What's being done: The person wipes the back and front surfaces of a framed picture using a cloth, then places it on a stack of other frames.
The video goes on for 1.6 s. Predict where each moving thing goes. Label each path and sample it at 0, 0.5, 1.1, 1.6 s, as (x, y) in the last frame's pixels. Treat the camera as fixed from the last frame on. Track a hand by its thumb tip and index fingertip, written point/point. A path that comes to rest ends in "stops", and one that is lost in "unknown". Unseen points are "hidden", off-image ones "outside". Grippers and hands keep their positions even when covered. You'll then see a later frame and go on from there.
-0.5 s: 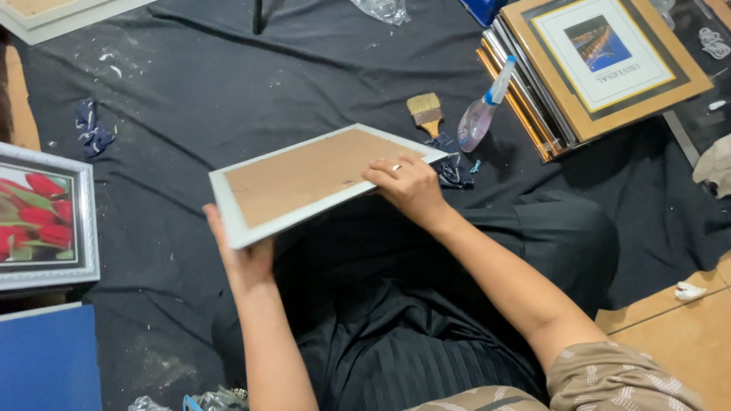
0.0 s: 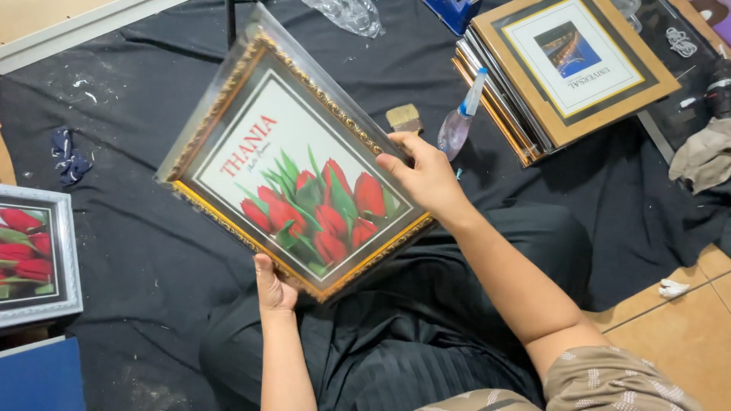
gold-framed red tulip picture: (299, 171) (356, 140) (565, 21) (594, 30)
left hand: (259, 253)/(264, 234) (299, 201)/(316, 184) (529, 67)/(495, 66) (558, 84)/(520, 68)
right hand: (377, 159)/(387, 138) (460, 214)/(410, 186) (598, 95)/(584, 105) (610, 85)/(613, 85)

